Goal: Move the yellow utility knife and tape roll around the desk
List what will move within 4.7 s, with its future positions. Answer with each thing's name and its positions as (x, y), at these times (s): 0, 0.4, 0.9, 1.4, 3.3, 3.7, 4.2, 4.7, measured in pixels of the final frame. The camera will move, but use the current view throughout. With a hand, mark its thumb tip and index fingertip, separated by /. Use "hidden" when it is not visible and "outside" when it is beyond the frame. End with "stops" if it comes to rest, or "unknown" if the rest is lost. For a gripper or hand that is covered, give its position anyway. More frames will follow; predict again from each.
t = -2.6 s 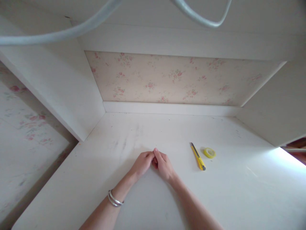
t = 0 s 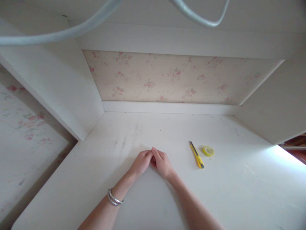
yellow utility knife: (197, 155) (197, 155) (197, 155) (197, 155) (168, 130) (119, 123) (112, 125) (112, 125)
yellow tape roll: (207, 153) (207, 153) (207, 153) (207, 153) (207, 153) (207, 153) (207, 153) (185, 153)
left hand: (154, 151)/(155, 161) (153, 152)/(154, 161) (153, 151)/(155, 161) (153, 151)/(155, 161) (171, 139)/(169, 137) (121, 128)/(120, 128) (122, 139)/(122, 134) (133, 151)/(133, 147)

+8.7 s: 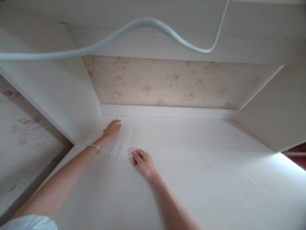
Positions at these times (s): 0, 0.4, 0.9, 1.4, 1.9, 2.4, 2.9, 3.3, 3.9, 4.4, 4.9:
left hand: (121, 125)/(121, 122) (144, 151)/(147, 150) (143, 151)/(145, 152) stops

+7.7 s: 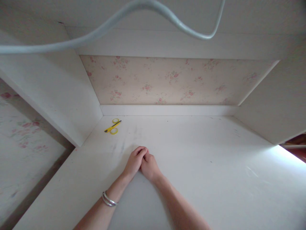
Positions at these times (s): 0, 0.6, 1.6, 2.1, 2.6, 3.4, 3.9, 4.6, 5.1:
left hand: (146, 149)/(149, 152) (146, 149)/(149, 152) (146, 149)/(149, 152) (146, 149)/(149, 152) (146, 149)/(149, 152) (146, 149)/(149, 152) (146, 149)/(149, 152) (147, 151)/(149, 155) (121, 133)/(123, 132)
right hand: (141, 156)/(137, 157) (141, 156)/(136, 157) (141, 156)/(136, 157) (141, 156)/(136, 157) (142, 156)/(137, 157) (141, 156)/(136, 157) (141, 156)/(136, 157) (142, 158)/(137, 158) (183, 188)/(179, 189)

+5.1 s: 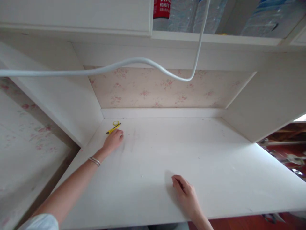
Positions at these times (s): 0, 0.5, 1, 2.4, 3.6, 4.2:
yellow utility knife: (114, 128) (116, 126) (120, 130) (146, 158) stops
yellow tape roll: (116, 123) (116, 123) (119, 127) (140, 148) (153, 157) (152, 157)
yellow tape roll: (115, 133) (115, 133) (121, 135) (152, 160) stops
left hand: (122, 135)/(123, 134) (116, 131)/(117, 124) (121, 134)/(122, 131) (141, 152)/(141, 144) (145, 158)/(145, 154) (145, 160)/(146, 157)
right hand: (174, 179)/(170, 180) (169, 181)/(166, 183) (169, 181)/(166, 184) (159, 168)/(156, 161) (156, 165)/(157, 156) (152, 164)/(154, 154)

